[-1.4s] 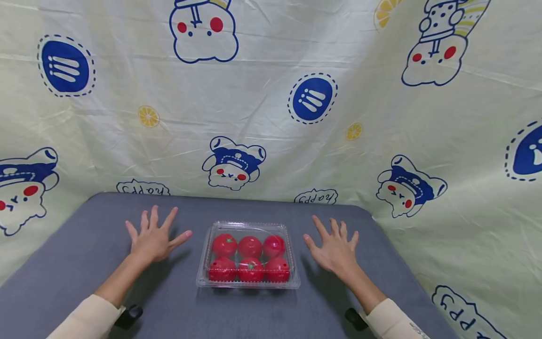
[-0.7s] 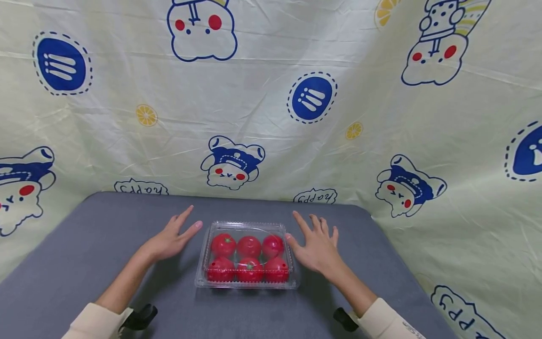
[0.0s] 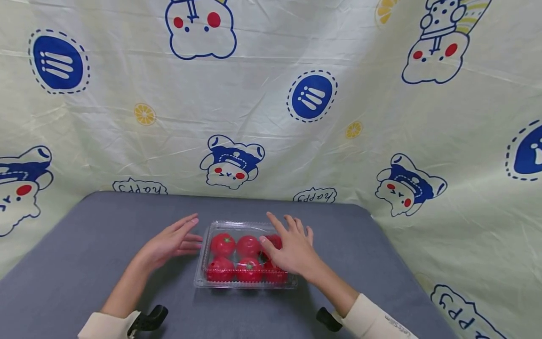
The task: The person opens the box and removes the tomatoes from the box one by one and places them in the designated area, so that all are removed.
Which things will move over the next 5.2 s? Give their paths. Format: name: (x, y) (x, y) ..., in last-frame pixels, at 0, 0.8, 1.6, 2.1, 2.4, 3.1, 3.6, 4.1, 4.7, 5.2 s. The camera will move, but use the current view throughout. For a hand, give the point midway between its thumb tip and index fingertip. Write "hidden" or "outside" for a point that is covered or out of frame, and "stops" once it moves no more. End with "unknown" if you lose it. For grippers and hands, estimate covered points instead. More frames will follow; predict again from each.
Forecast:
left hand: (209, 218) (214, 235) stops
right hand: (274, 226) (250, 234) (232, 244) (221, 256) (220, 259) (217, 261) stops

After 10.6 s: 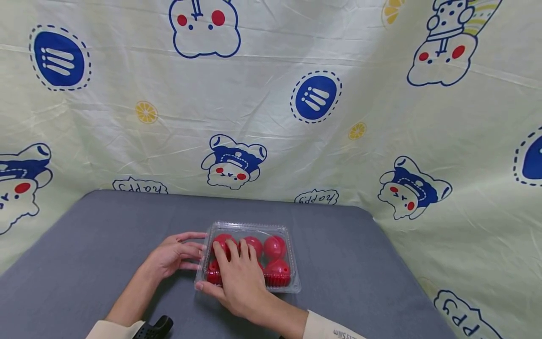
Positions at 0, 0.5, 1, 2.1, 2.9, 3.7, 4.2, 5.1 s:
clear plastic clamshell box: (248, 256) (248, 255) (249, 255) (249, 254) (249, 248) stops
right hand: (217, 262) (219, 262) (231, 265) (274, 253) (301, 208) (301, 201) (297, 200) (293, 208)

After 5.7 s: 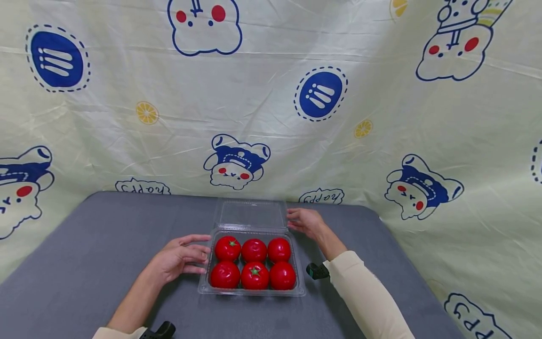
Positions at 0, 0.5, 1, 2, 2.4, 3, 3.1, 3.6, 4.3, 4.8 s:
right hand: (297, 212) (297, 214) (298, 214) (292, 204) (277, 203) (251, 220) (247, 224) (236, 233) (233, 241) (232, 244)

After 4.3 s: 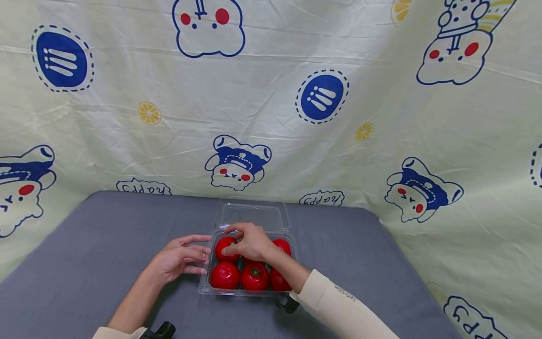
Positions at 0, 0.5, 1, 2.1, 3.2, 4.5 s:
red tomato: (228, 250) (228, 250) (228, 250) (228, 250) (228, 247) (247, 227)
right hand: (234, 241) (233, 244) (232, 247) (232, 246) (232, 243) (251, 223)

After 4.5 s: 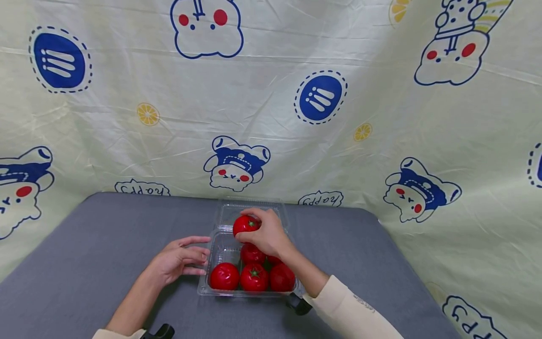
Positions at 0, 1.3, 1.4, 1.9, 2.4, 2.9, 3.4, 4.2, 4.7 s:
red tomato: (246, 228) (288, 229) (292, 228) (309, 227) (315, 228) (315, 231) stops
right hand: (250, 224) (294, 224) (297, 223) (315, 222) (321, 222) (322, 225) stops

